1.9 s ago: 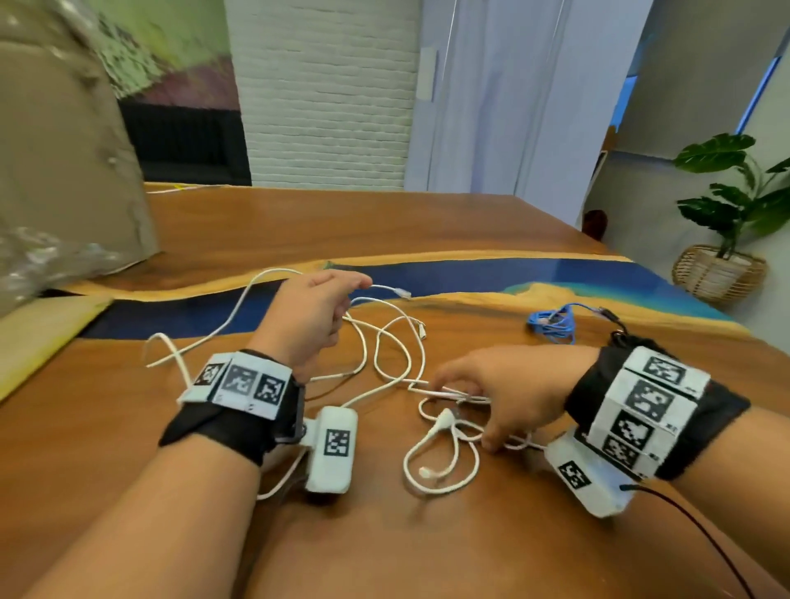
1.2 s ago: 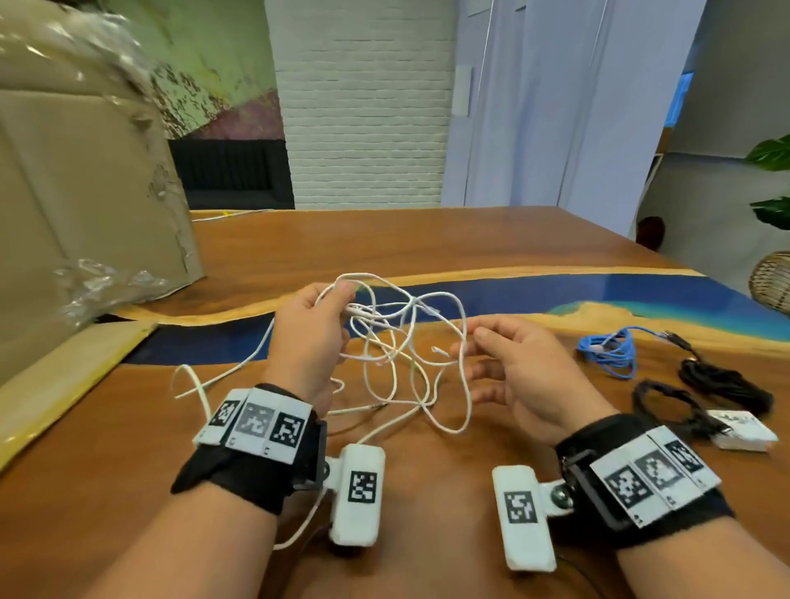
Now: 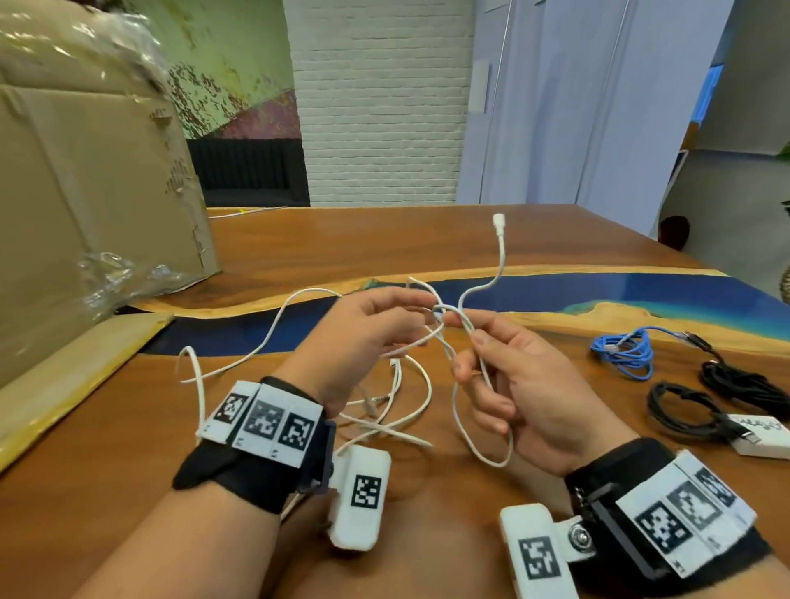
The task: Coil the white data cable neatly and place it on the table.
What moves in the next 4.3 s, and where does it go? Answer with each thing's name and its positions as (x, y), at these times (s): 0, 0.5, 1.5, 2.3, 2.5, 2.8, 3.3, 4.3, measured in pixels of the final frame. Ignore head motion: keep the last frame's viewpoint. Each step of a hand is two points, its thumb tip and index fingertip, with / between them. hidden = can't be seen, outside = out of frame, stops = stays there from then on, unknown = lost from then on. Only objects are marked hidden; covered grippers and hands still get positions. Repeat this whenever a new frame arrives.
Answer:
white data cable: (467, 346) (449, 328) (448, 339) (412, 324) (423, 350) (433, 366) (429, 324) (411, 349)
left hand: (421, 320)/(437, 306) (400, 292)/(399, 332) (389, 283)/(394, 322) (339, 266)/(361, 269) (381, 275)/(414, 284) (388, 269)/(390, 329) (254, 254)/(319, 256) (295, 235)/(370, 244)
right hand: (472, 334)/(444, 322) (472, 341)/(466, 337) (511, 321)/(502, 302) (532, 317)/(525, 307) (490, 324)/(498, 270) (503, 310)/(489, 326) (568, 313)/(543, 306) (467, 340)/(452, 325)

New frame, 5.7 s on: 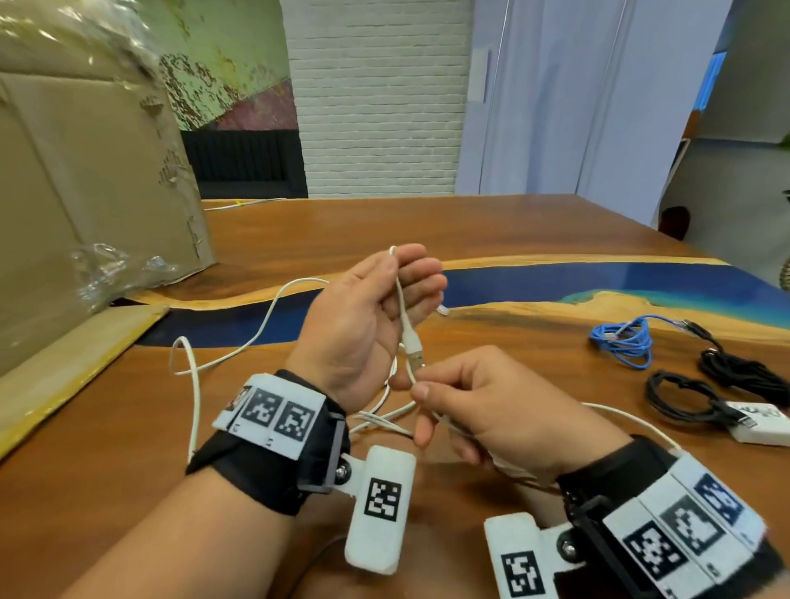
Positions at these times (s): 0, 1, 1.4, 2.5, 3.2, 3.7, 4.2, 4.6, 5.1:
white data cable: (411, 343) (410, 345) (472, 344) (402, 282) (351, 268) (422, 258) (462, 327) (461, 327) (434, 311)
left hand: (393, 259)/(425, 258) (424, 295)/(448, 291) (452, 301)/(490, 365) (362, 241)/(388, 275) (278, 235)/(324, 247) (343, 244)/(395, 269) (485, 362)/(449, 370) (451, 359)/(431, 364) (427, 346)/(428, 354)
right hand: (414, 386)/(401, 402) (410, 397)/(403, 434) (519, 284)/(511, 310) (503, 316)/(484, 302) (500, 341)/(479, 327) (473, 347)/(463, 328) (461, 348)/(451, 334) (450, 344)/(442, 334) (484, 307)/(453, 324)

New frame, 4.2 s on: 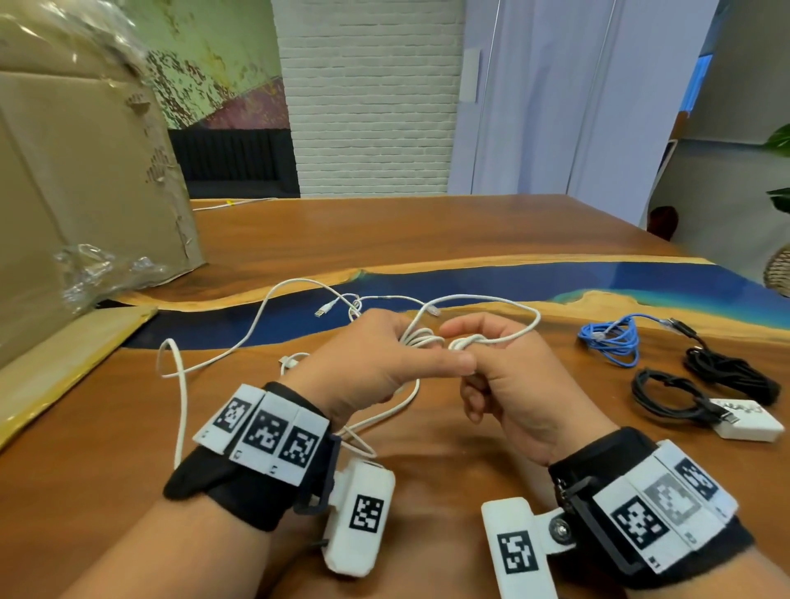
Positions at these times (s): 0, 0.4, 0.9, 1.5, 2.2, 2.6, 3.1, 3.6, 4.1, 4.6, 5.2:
white data cable: (451, 327) (450, 327) (424, 311) (415, 288) (387, 309) (421, 360) (435, 351) (424, 336) (437, 342) (427, 349) (446, 345)
left hand: (474, 362)/(438, 370) (440, 359)/(420, 365) (416, 346)/(418, 354) (382, 282)/(377, 315) (386, 270)/(412, 258) (447, 334)/(433, 391) (429, 293)/(416, 346) (418, 293)/(411, 329) (427, 297)/(409, 326) (422, 296)/(401, 324) (432, 297)/(427, 317)
right hand: (451, 348)/(440, 334) (439, 344)/(431, 334) (473, 307)/(442, 324) (512, 322)/(509, 266) (412, 372)/(413, 407) (438, 363)/(437, 384) (444, 330)/(435, 322) (432, 334)/(412, 339) (421, 359)/(430, 360) (440, 351)/(420, 345) (432, 353)/(437, 310)

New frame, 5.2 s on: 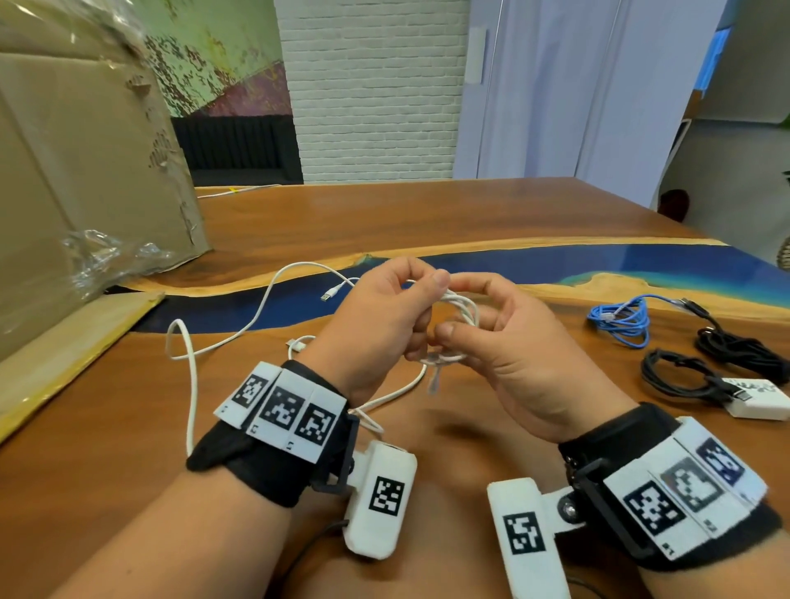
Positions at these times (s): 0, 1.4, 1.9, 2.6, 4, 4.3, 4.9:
white data cable: (454, 324) (428, 304) (448, 306) (450, 302) (454, 252) (451, 254) (461, 279)
left hand: (440, 276)/(435, 295) (407, 251)/(439, 272) (428, 255)/(441, 252) (436, 251)/(446, 228) (428, 257)/(455, 256) (428, 269)/(452, 283) (441, 289)/(466, 309)
right hand: (439, 332)/(444, 289) (448, 314)/(425, 309) (455, 293)/(434, 264) (436, 336)/(437, 287) (491, 277)/(483, 271) (489, 281)/(478, 273) (482, 290)/(468, 284)

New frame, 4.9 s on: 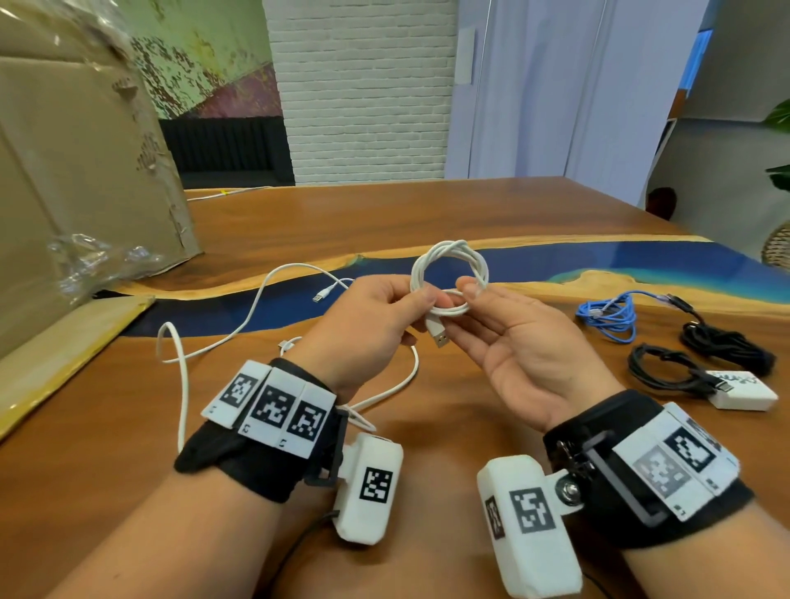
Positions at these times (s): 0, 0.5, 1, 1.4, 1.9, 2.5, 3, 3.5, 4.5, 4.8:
white data cable: (449, 278) (450, 269) (474, 264) (559, 316) (578, 335) stops
white data cable: hidden hidden hidden (371, 329) (371, 329) (374, 316) (393, 278) (406, 252) (413, 296) (409, 268)
long white cable: (253, 308) (253, 308) (253, 308) (253, 308) (253, 308) (253, 308) (360, 355) (390, 366) stops
left hand: (431, 288)/(455, 307) (426, 280)/(435, 288) (432, 285)/(440, 289) (368, 268)/(377, 275) (337, 257)/(345, 269) (338, 260)/(351, 265) (373, 275)/(391, 274) (336, 220)/(372, 226) (360, 241)/(377, 240) (282, 217)/(297, 209)
right hand: (471, 288)/(457, 282) (476, 274)/(460, 281) (473, 284)/(472, 282) (562, 316)/(573, 310) (591, 298)/(606, 299) (403, 364)/(404, 359) (429, 280)/(413, 289) (449, 298)/(461, 241) (443, 294)/(417, 288) (481, 270)/(468, 249)

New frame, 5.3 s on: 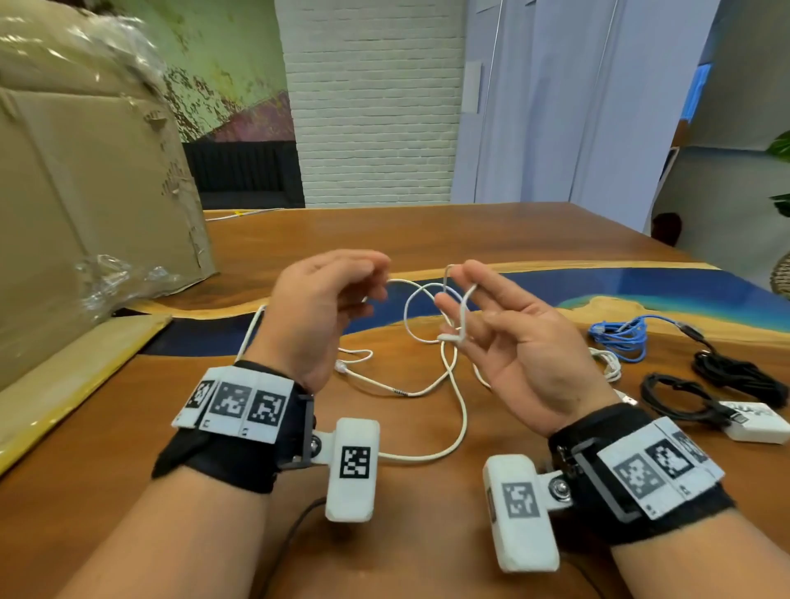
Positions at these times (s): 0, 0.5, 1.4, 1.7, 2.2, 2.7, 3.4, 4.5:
white data cable: (462, 319) (436, 327) (427, 369) (452, 324) (378, 290) (409, 329) (378, 296) (442, 365)
left hand: (366, 270)/(388, 266) (410, 285)/(431, 335) (405, 302)/(431, 301) (420, 308)/(450, 357) (331, 243)/(359, 227) (411, 311)/(429, 300) (356, 247)/(394, 236) (440, 301)/(408, 354)
right hand: (479, 317)/(463, 269) (437, 328)/(421, 312) (430, 339)/(414, 362) (480, 288)/(461, 314) (425, 338)/(394, 351) (419, 352)/(413, 382) (437, 353)/(407, 342) (451, 322)/(444, 328)

